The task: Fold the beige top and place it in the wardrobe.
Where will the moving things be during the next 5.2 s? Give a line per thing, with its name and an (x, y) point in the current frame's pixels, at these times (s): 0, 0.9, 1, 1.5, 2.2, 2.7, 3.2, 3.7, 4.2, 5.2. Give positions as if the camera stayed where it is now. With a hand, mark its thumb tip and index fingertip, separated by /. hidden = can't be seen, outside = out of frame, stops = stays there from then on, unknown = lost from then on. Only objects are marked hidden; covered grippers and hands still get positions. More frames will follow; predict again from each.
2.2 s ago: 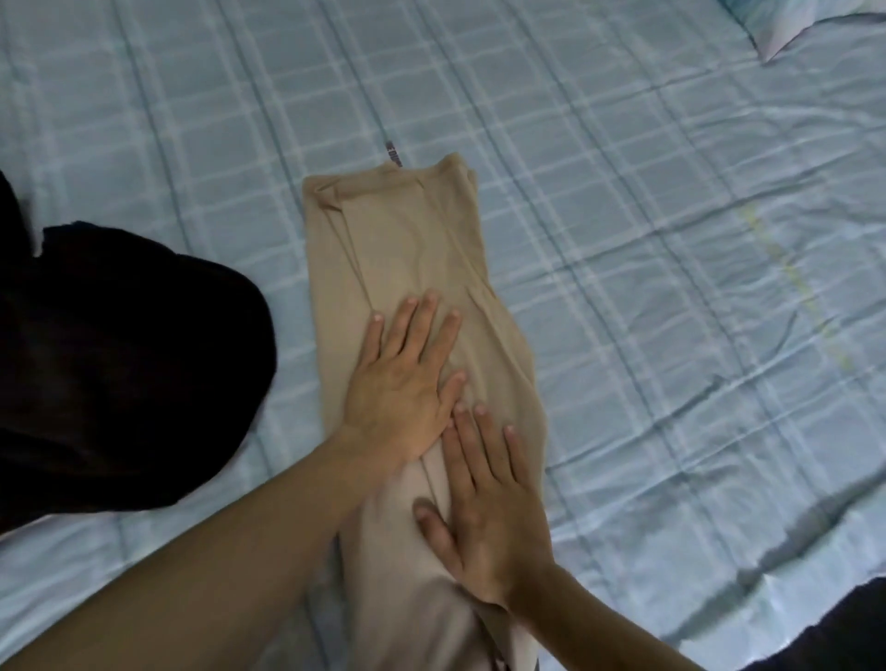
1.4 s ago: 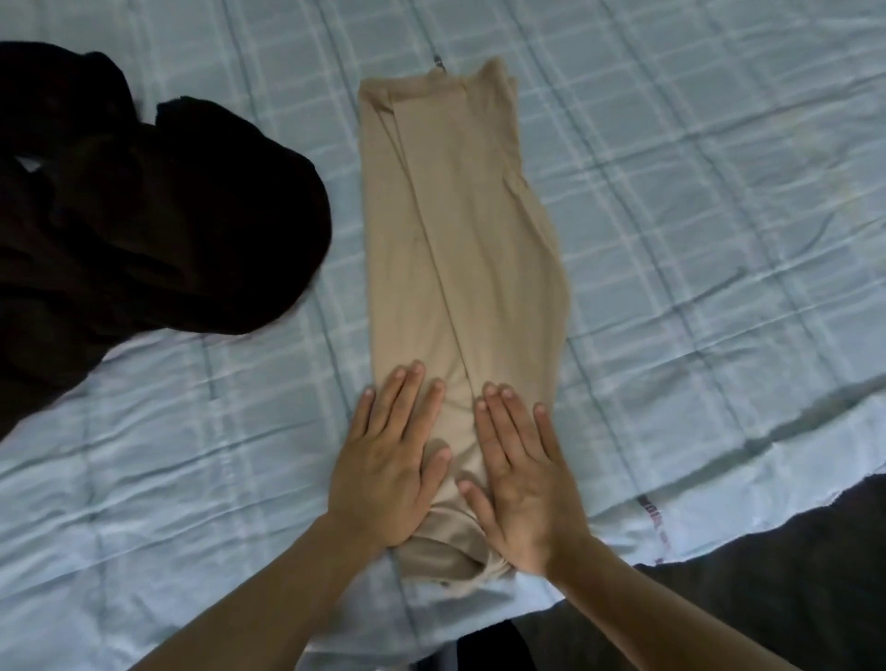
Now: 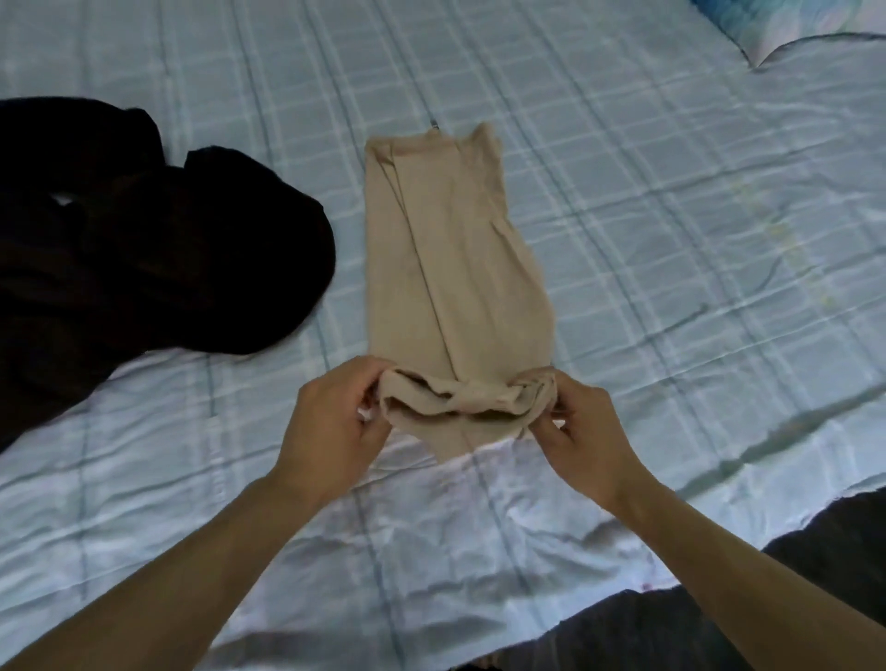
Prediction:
beige top: (457, 304) (442, 211) (442, 228) (443, 234) (447, 217) (443, 215) (444, 287) (445, 268) (438, 263) (454, 276)
left hand: (389, 404)/(403, 384) (374, 134)/(370, 151) (374, 149)/(363, 149) (431, 194)/(427, 159) (439, 224)/(434, 186) (386, 323)/(415, 270) (405, 396)/(421, 359) (396, 261)/(391, 249) (412, 241)/(414, 202) (445, 269)/(437, 230)
right hand: (524, 398)/(520, 402) (469, 120)/(480, 135) (474, 135)/(488, 138) (453, 203)/(454, 167) (460, 222)/(479, 184) (487, 289)/(481, 242) (516, 383)/(497, 343) (496, 266)/(499, 238) (461, 243)/(460, 225) (465, 252)/(486, 218)

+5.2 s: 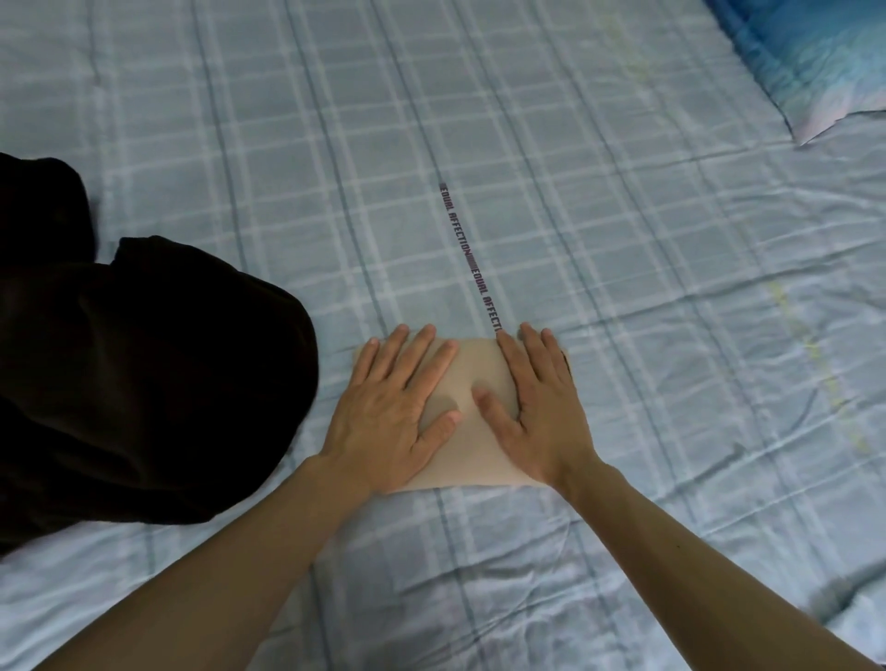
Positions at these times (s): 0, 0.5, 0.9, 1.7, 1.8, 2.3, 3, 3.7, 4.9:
left hand: (456, 408)/(445, 345) (435, 492)/(432, 403) (406, 446)/(433, 400) unknown
right hand: (480, 387)/(504, 332) (468, 482)/(488, 389) (496, 445)/(481, 388) unknown

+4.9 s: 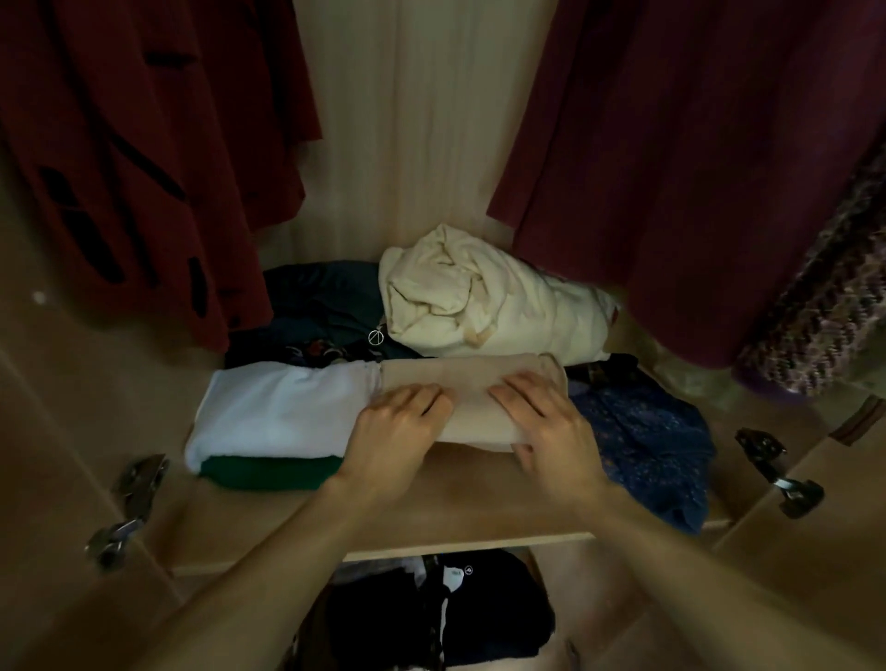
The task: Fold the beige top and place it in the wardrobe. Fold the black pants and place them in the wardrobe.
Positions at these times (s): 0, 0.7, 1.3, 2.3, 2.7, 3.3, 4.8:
beige top: (471, 398) (464, 457) (462, 444) (456, 446) (456, 446) (456, 446) hidden
left hand: (392, 472)/(436, 414) (424, 479)/(441, 467) (458, 463)/(445, 438) (488, 469)/(479, 467) (567, 533)/(553, 515) outside unknown
right hand: (521, 442)/(496, 389) (506, 501)/(481, 451) (472, 445)/(482, 415) (547, 485)/(556, 435) (626, 567)/(637, 498) outside unknown

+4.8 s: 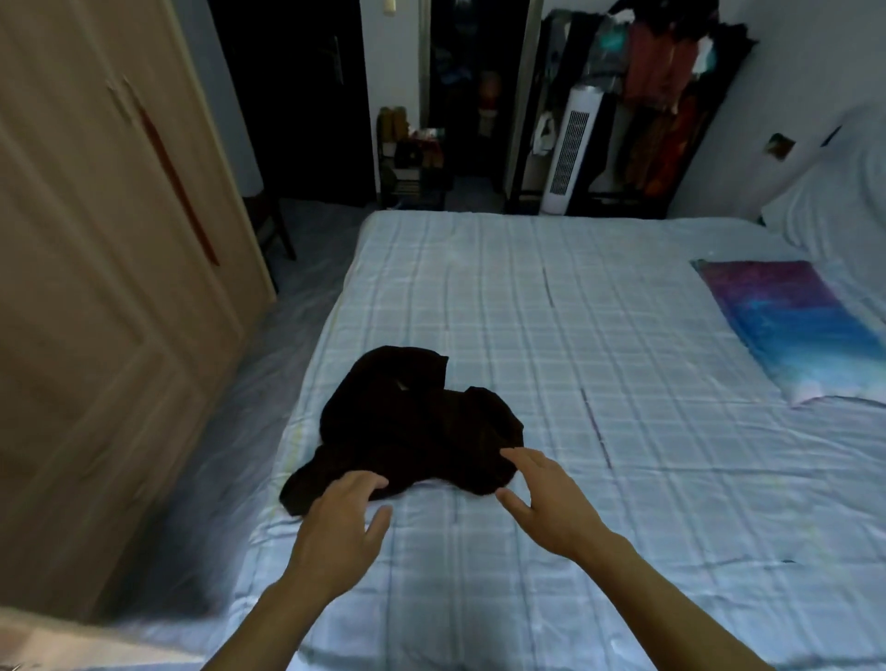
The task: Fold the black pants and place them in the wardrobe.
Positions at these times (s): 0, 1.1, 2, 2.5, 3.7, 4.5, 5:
black pants: (401, 432) (401, 432) (404, 429) (427, 405) (483, 351) (493, 366) (508, 370)
left hand: (389, 507)/(385, 486) (436, 425)/(434, 411) (466, 416)/(474, 391) (445, 408)/(450, 394) (493, 287)/(489, 296) (508, 270)/(511, 269) (517, 374)/(488, 341)
right hand: (499, 488)/(505, 447) (491, 408)/(496, 391) (503, 430)/(508, 423) (525, 378)/(526, 362) (546, 258)/(569, 244) (538, 323)/(546, 316) (545, 291)/(556, 281)

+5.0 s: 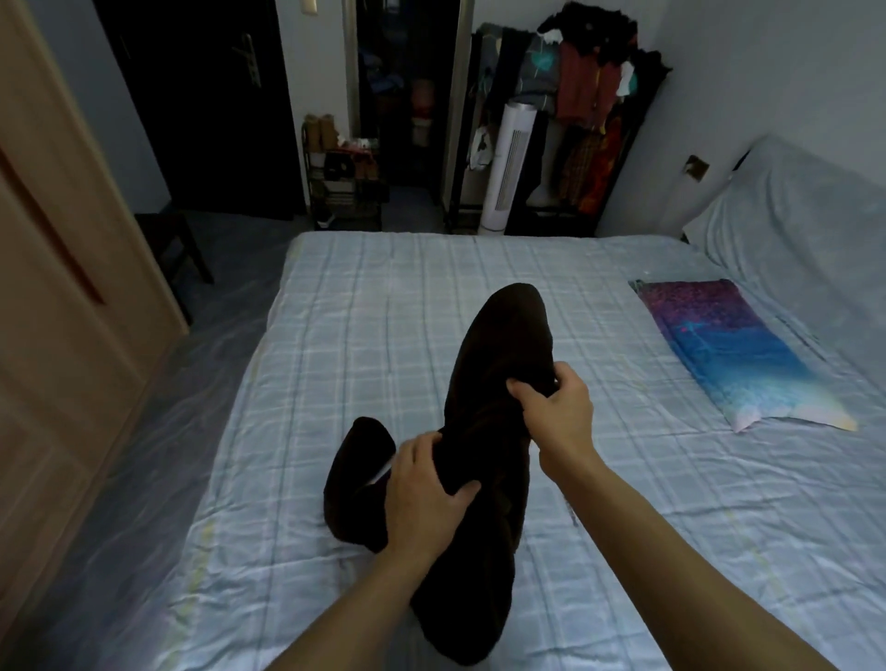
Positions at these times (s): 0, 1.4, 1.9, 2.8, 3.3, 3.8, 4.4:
black pants: (471, 477) (457, 459) (478, 506) (444, 493) (446, 495) (454, 516) (431, 484)
left hand: (482, 482)/(443, 437) (449, 373)/(438, 367) (503, 472)/(475, 448) (469, 382)/(467, 385) (472, 387)/(442, 362) (484, 426)/(484, 396) (459, 359)/(453, 354)
right hand: (512, 380)/(524, 366) (501, 509)/(502, 483) (509, 399)/(511, 410) (481, 493)/(486, 404) (504, 417)/(489, 394) (491, 411)/(489, 366) (464, 471)/(506, 417)

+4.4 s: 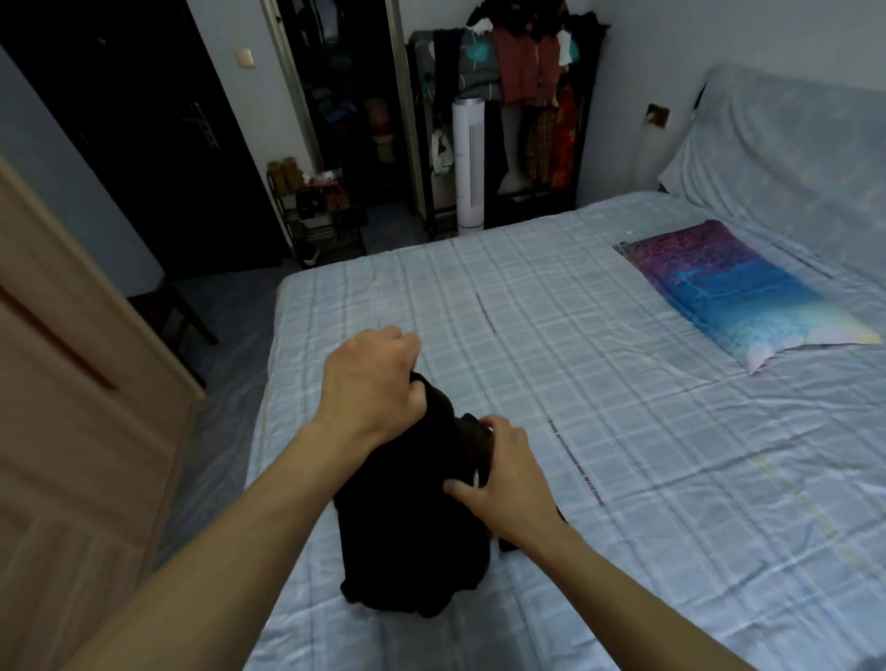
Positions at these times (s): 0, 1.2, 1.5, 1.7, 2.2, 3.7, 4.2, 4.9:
black pants: (413, 505) (395, 513) (382, 520) (403, 543) (522, 558) (527, 631) (437, 659) outside
left hand: (408, 381)/(399, 377) (298, 483)/(323, 471) (262, 444)/(284, 424) (269, 459)/(286, 433) (186, 370)/(193, 339) (285, 462)/(266, 446) (122, 374)/(86, 397) outside
right hand: (443, 485)/(478, 422) (523, 408)/(497, 395) (549, 436)/(536, 427) (583, 461)/(571, 458) (713, 289)/(712, 280) (662, 118)/(628, 92) (563, 378)/(550, 330) (644, 260)/(595, 243)

